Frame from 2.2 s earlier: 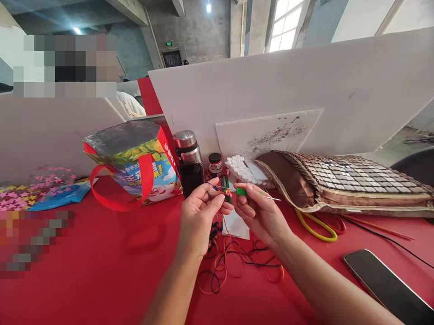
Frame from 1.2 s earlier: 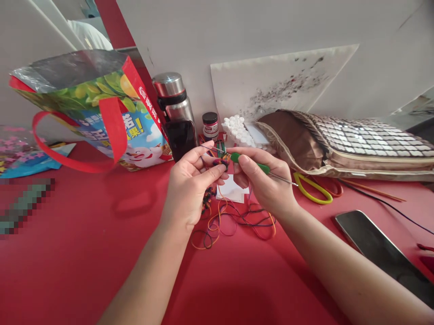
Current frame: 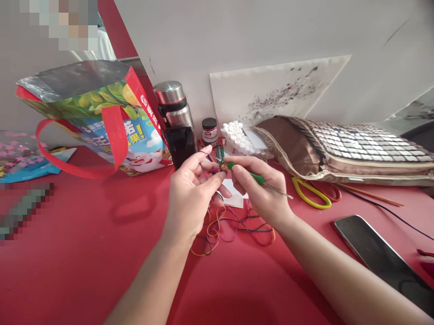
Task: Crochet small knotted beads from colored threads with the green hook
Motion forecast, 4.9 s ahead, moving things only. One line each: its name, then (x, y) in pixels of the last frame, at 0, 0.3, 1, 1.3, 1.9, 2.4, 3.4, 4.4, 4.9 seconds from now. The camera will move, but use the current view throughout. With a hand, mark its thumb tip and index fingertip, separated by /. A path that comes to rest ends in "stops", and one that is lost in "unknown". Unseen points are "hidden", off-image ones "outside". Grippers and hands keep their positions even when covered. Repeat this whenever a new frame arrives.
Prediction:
green crochet hook: (247, 173) (244, 173) (246, 174) (248, 174) (252, 172) (255, 171) (243, 199) (282, 181) (288, 174)
multicolored thread with crocheted bead: (222, 170) (222, 170) (229, 178) (228, 182) (224, 183) (222, 183) stops
left hand: (234, 172)/(216, 148) (230, 171)/(218, 148) (241, 180)/(230, 148) (240, 183)/(233, 148) (238, 186)/(231, 146) (230, 182)/(227, 142) (215, 171)/(218, 150) (220, 174)/(223, 139) (221, 176)/(226, 141)
right hand: (233, 168)/(225, 162) (238, 165)/(227, 159) (241, 150)/(235, 171) (241, 152)/(237, 173) (243, 156)/(242, 172) (249, 153)/(243, 172) (225, 189)/(212, 174) (250, 168)/(253, 189) (256, 162)/(263, 183)

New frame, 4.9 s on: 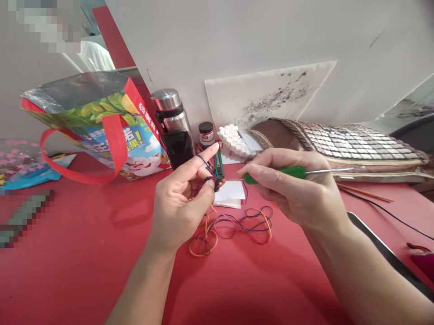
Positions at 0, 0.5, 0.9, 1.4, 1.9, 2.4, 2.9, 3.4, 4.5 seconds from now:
green crochet hook: (274, 175) (259, 174) (240, 173) (243, 173) (244, 175) (241, 180) (238, 179) (240, 179) (253, 175)
multicolored thread with crocheted bead: (215, 183) (229, 186) (217, 176) (215, 178) (219, 180) (217, 183) (219, 179) (220, 182) (216, 186)
left hand: (216, 178)/(219, 146) (232, 182)/(225, 147) (225, 178)/(220, 157) (231, 178)/(212, 146) (229, 177)/(212, 147) (229, 180)/(212, 153) (225, 176)/(210, 153) (224, 182)/(220, 162) (221, 186)/(220, 162)
right hand: (245, 164)/(253, 184) (247, 162)/(241, 173) (232, 164)/(227, 172) (230, 166)/(228, 172) (233, 170)/(228, 171) (226, 177)/(226, 183) (223, 174)/(220, 174) (233, 172)/(225, 173) (241, 169)/(239, 176)

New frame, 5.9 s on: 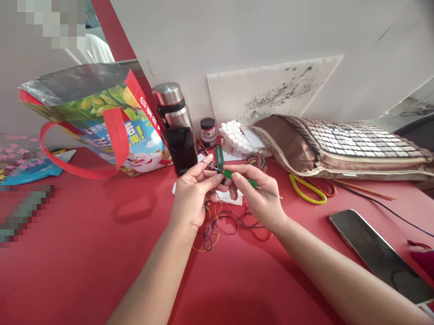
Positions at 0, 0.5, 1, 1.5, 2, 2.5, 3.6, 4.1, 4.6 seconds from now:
green crochet hook: (240, 179) (238, 177) (252, 180) (256, 178) (261, 173) (260, 178) (240, 216) (255, 197) (253, 202)
multicolored thread with crocheted bead: (222, 179) (223, 181) (231, 194) (228, 194) (225, 191) (221, 184) (214, 181) (217, 182) (217, 183)
left hand: (227, 174)/(218, 156) (229, 180)/(223, 157) (235, 193)/(237, 161) (227, 196)/(232, 162) (225, 194)/(225, 162) (226, 185)/(222, 162) (217, 178)/(213, 149) (221, 179)/(217, 151) (219, 181)/(217, 152)
right hand: (233, 175)/(224, 171) (239, 167)/(227, 170) (249, 161)/(240, 178) (253, 158)/(244, 177) (249, 157)/(244, 177) (244, 160)/(239, 181) (222, 199)/(214, 194) (233, 188)/(226, 191) (232, 193)/(223, 194)

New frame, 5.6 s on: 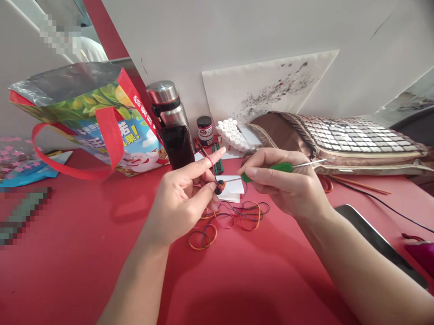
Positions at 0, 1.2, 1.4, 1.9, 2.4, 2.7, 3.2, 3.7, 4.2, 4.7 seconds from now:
green crochet hook: (267, 172) (249, 169) (244, 170) (244, 172) (246, 177) (245, 165) (244, 175) (243, 169) (246, 169) (244, 173)
multicolored thread with crocheted bead: (219, 187) (222, 171) (221, 171) (217, 172) (220, 178) (220, 168) (220, 176) (221, 170) (224, 175) (221, 177)
left hand: (220, 184)/(227, 155) (223, 175)/(214, 139) (221, 173)/(212, 139) (221, 169)/(213, 142) (224, 172)/(218, 143) (222, 169)/(215, 150) (223, 169)/(213, 146) (226, 169)/(213, 148) (232, 174)/(216, 145) (230, 172)/(218, 147)
right hand: (243, 171)/(250, 181) (243, 163)/(239, 168) (238, 164)/(235, 169) (242, 164)/(233, 168) (243, 171)/(241, 176) (241, 158)/(239, 162) (239, 168)/(237, 174) (237, 159)/(235, 167) (242, 158)/(238, 166) (239, 163)/(235, 171)

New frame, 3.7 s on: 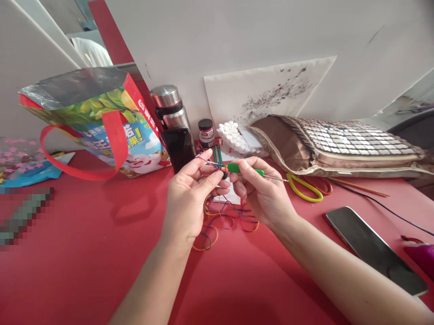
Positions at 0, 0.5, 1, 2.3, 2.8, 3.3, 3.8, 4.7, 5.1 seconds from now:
green crochet hook: (245, 171) (247, 171) (245, 175) (243, 189) (206, 206) (186, 202) (192, 208) (278, 260) (274, 256)
multicolored thread with crocheted bead: (223, 172) (226, 176) (223, 179) (222, 200) (193, 217) (176, 211) (182, 214) (247, 247) (243, 245)
left hand: (228, 170)/(215, 151) (234, 176)/(218, 148) (232, 173)/(220, 150) (222, 186)/(217, 194) (192, 206)/(187, 212) (181, 195)/(174, 204) (185, 193)/(181, 206) (261, 259)/(251, 238) (253, 251)/(247, 233)
right hand: (239, 161)/(236, 168) (244, 161)/(240, 168) (241, 165)/(237, 172) (281, 195)/(279, 204) (279, 197)/(282, 203) (319, 177)/(314, 172) (298, 181)/(293, 175) (265, 261)/(256, 243) (265, 256)/(257, 243)

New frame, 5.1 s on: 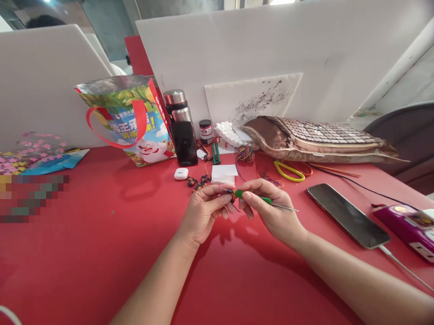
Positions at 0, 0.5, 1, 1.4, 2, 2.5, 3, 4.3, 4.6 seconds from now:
green crochet hook: (253, 197) (255, 196) (253, 197) (253, 201) (252, 197) (255, 198) (253, 196) (256, 204) (259, 206)
left hand: (237, 197)/(234, 189) (236, 192)/(231, 182) (234, 190)/(228, 178) (236, 192)/(230, 178) (241, 194)/(237, 185) (242, 195)/(242, 187) (244, 193)/(243, 187) (239, 193)/(235, 179) (240, 193)/(234, 176)
right hand: (244, 192)/(241, 194) (246, 191)/(244, 194) (242, 192)/(242, 195) (240, 196)/(240, 196) (244, 184)/(226, 185) (245, 186)/(230, 191) (244, 184)/(232, 181) (245, 201)/(241, 195) (246, 203)/(240, 197)

